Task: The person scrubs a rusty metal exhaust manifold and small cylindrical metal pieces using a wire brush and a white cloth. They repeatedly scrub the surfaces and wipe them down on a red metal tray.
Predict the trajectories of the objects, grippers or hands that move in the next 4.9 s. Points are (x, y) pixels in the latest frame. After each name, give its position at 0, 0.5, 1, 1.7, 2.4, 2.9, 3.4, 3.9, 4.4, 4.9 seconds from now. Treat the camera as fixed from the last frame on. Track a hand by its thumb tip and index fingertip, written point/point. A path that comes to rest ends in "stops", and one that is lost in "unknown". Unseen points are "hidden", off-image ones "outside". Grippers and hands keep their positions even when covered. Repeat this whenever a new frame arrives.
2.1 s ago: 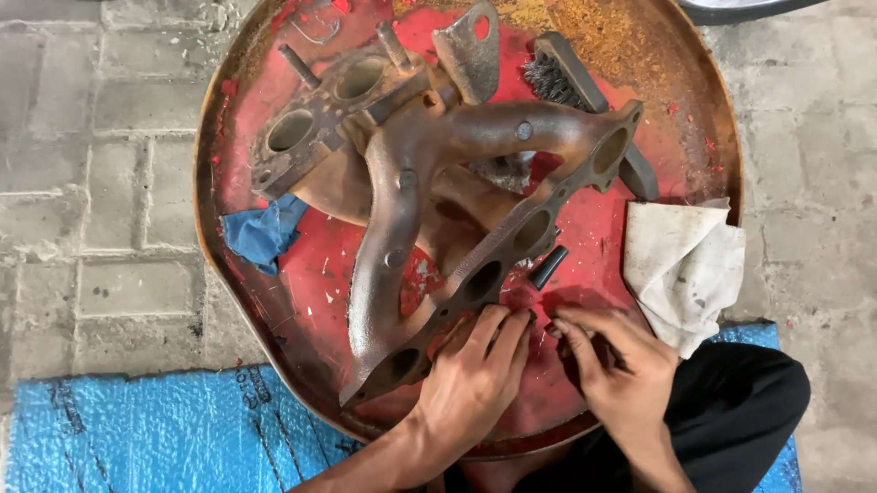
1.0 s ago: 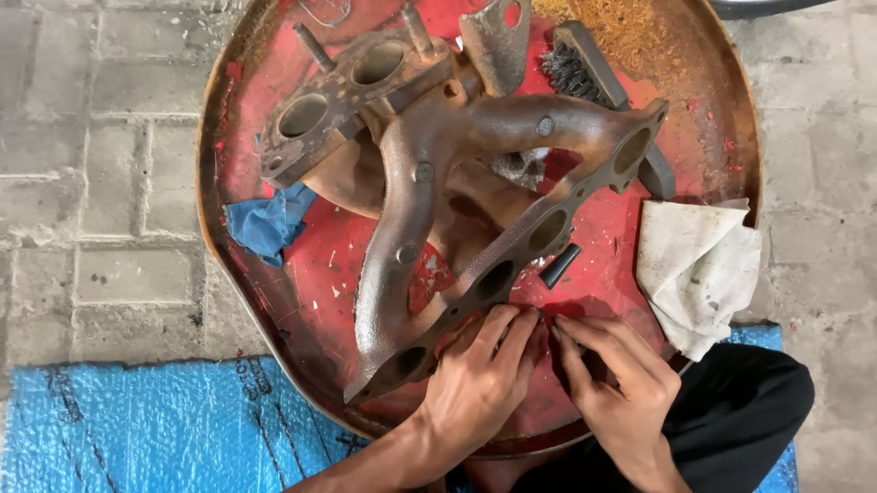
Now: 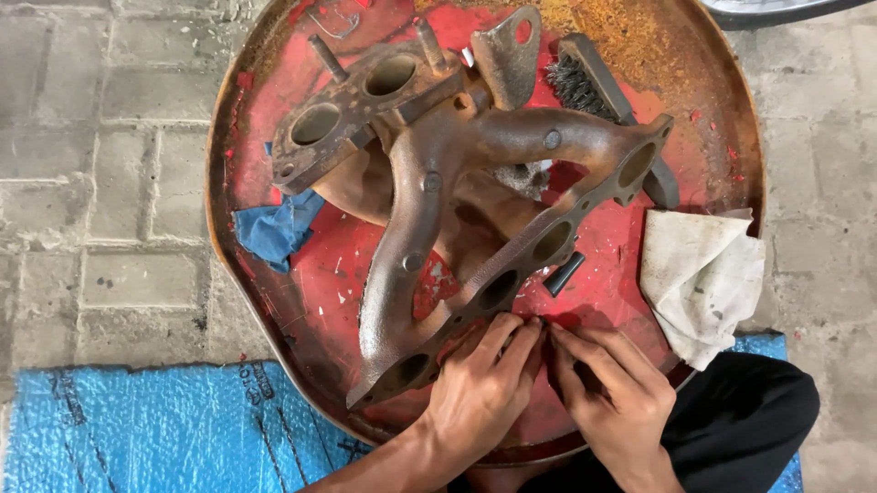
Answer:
left hand: (523, 340)/(536, 324) (533, 336)/(537, 341) (535, 333)/(533, 349) (530, 333)/(538, 335) (512, 374)/(531, 349) (533, 333)/(534, 348) (527, 337)/(537, 340) (513, 359)/(535, 340) (526, 338)/(530, 351) (539, 334)/(543, 330)
right hand: (558, 336)/(556, 332) (553, 332)/(551, 324) (554, 339)/(554, 341) (553, 332)/(553, 332) (553, 340)/(551, 340) (562, 346)/(559, 351) (552, 332)/(552, 336) (550, 341)/(551, 342) (569, 351)/(560, 362) (592, 324)/(594, 323)

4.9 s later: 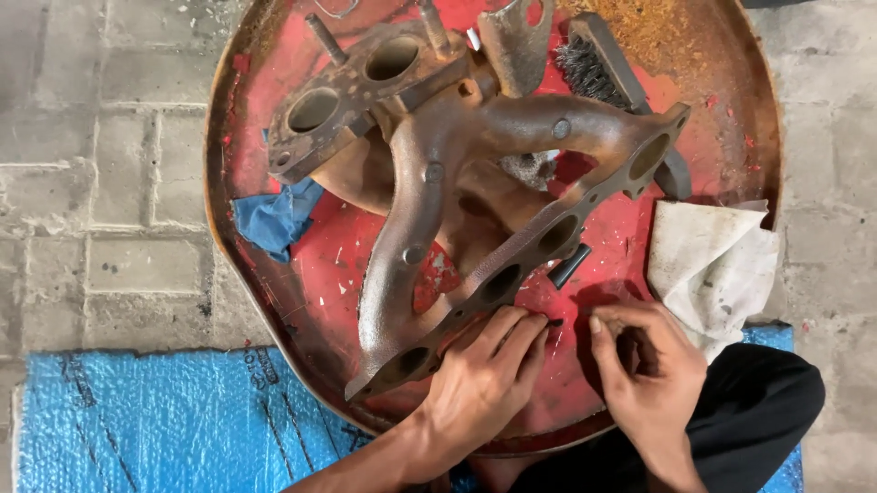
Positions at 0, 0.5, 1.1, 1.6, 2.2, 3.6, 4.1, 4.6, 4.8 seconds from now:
small black rubber piece: (555, 322) (564, 352) (599, 346) (664, 363) (648, 342) (642, 356) (653, 363) (645, 361) (638, 359)
left hand: (542, 328)/(546, 324) (561, 368)/(562, 355) (607, 361)/(606, 343) (669, 385)/(650, 355) (658, 355)/(661, 349) (651, 366)/(657, 353) (664, 381)/(673, 359) (666, 391)/(658, 367) (670, 391)/(656, 360)
right hand: (596, 317)/(598, 316) (613, 304)/(613, 303) (623, 299)/(629, 288) (661, 338)/(667, 338) (639, 355)/(662, 353) (613, 378)/(646, 358) (624, 381)/(649, 369) (632, 366)/(656, 367) (626, 359)/(631, 342)

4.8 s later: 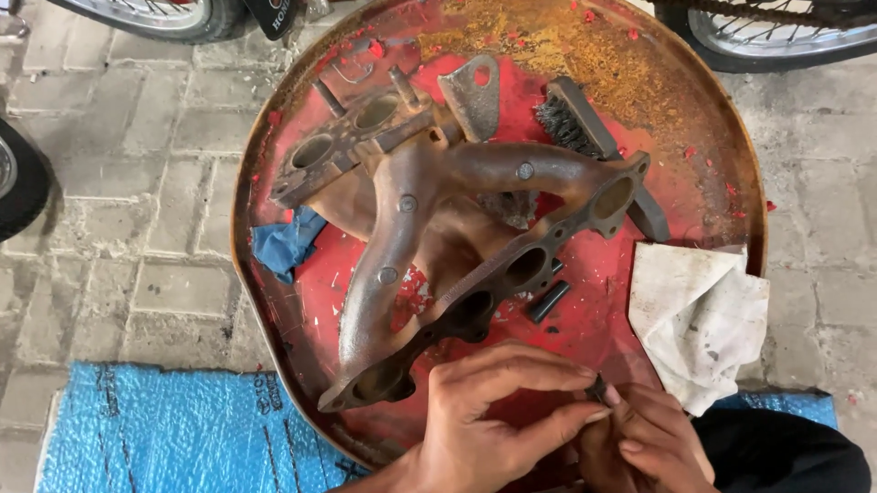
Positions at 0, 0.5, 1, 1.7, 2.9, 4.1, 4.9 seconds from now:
small black rubber piece: (596, 390) (598, 401) (608, 404) (612, 404) (598, 405) (590, 407) (588, 409)
left hand: (602, 411)/(586, 377) (610, 417)/(590, 379) (600, 417)/(596, 383) (593, 406)/(597, 399) (582, 395)/(508, 427) (575, 398)/(494, 432) (571, 394)/(488, 420)
right hand: (600, 398)/(605, 381) (600, 431)/(625, 414) (599, 420)/(624, 414) (591, 436)/(627, 406) (590, 425)/(612, 415) (571, 417)/(589, 421) (568, 418)/(587, 432)

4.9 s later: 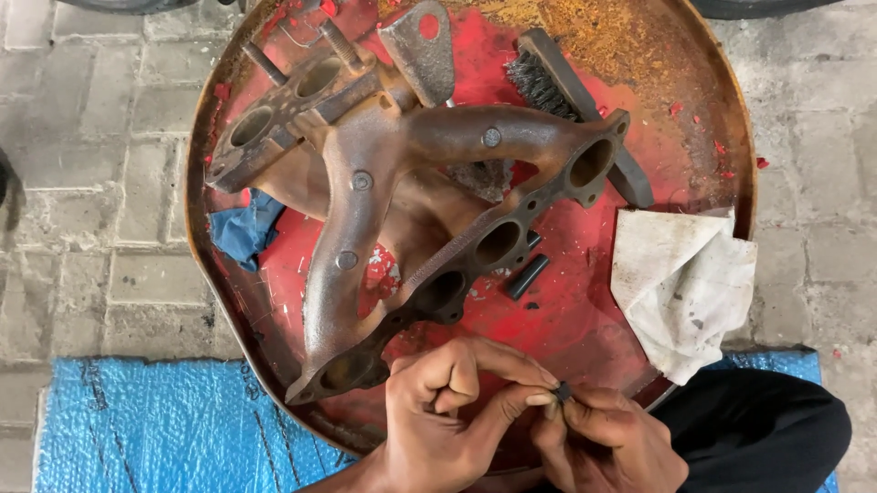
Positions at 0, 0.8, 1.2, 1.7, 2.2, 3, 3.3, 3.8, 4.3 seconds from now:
small black rubber piece: (562, 392) (558, 391) (556, 386) (563, 387) (554, 388) (558, 388) (564, 387) (554, 372) (569, 382)
left hand: (541, 380)/(452, 413) (524, 371)/(452, 423) (531, 369)/(457, 418) (527, 372)/(464, 427) (521, 369)/(455, 424) (531, 367)/(452, 411) (555, 398)/(456, 416) (545, 384)/(457, 398) (548, 378)/(459, 403)
right hand: (544, 399)/(564, 413) (546, 391)/(561, 409) (551, 382)/(565, 407) (552, 389)/(564, 409) (539, 387)/(559, 416) (547, 392)/(560, 412) (551, 400)/(567, 411) (543, 389)/(558, 390) (555, 383)/(569, 397)

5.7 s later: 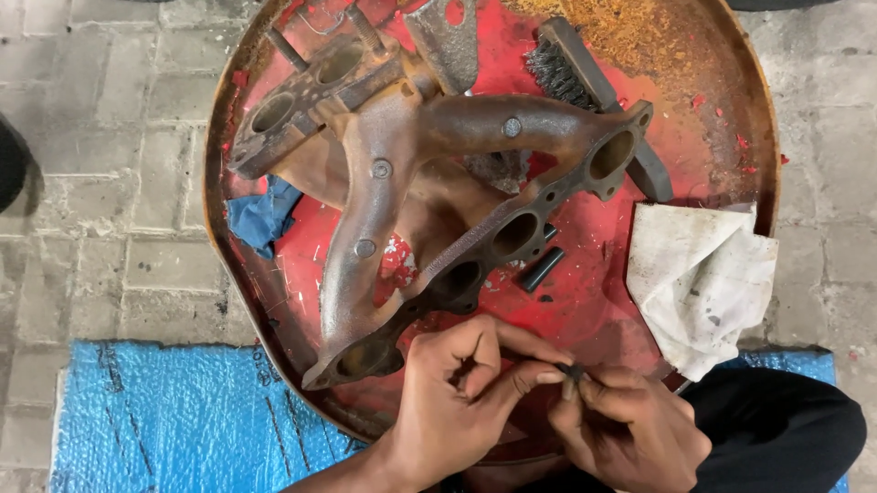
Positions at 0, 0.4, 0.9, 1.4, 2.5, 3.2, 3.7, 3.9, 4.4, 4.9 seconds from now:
small black rubber piece: (573, 371) (551, 349) (552, 349) (522, 320) hidden hidden hidden hidden hidden (500, 335)
small dark blade fragment: hidden (604, 360) (590, 334) (586, 314) (579, 305) (561, 319) (561, 319) (544, 327) (519, 343) hidden
left hand: (552, 364)/(469, 390) (538, 349)/(468, 370) (547, 352)/(486, 371) (501, 322)/(511, 339) (492, 476)/(544, 476) (473, 359)/(493, 336) (475, 354)/(478, 368) (488, 341)/(475, 363) (483, 342)/(478, 355) (480, 354)/(491, 337)
right hand: (574, 370)/(587, 394) (600, 364)/(617, 372) (590, 341)/(601, 345) (600, 323)/(605, 321) (584, 315)/(591, 321) (566, 326)/(572, 328) (566, 323)/(576, 321) (548, 330)/(551, 325) (526, 351)/(529, 344) (528, 348)/(530, 344)

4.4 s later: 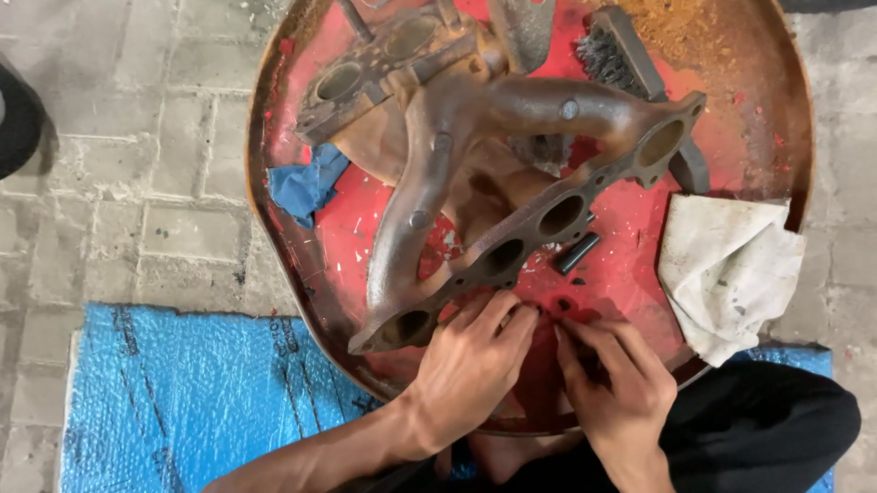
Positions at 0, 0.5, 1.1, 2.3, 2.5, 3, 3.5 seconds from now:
left hand: (525, 318)/(521, 329) (520, 329)/(533, 313) stops

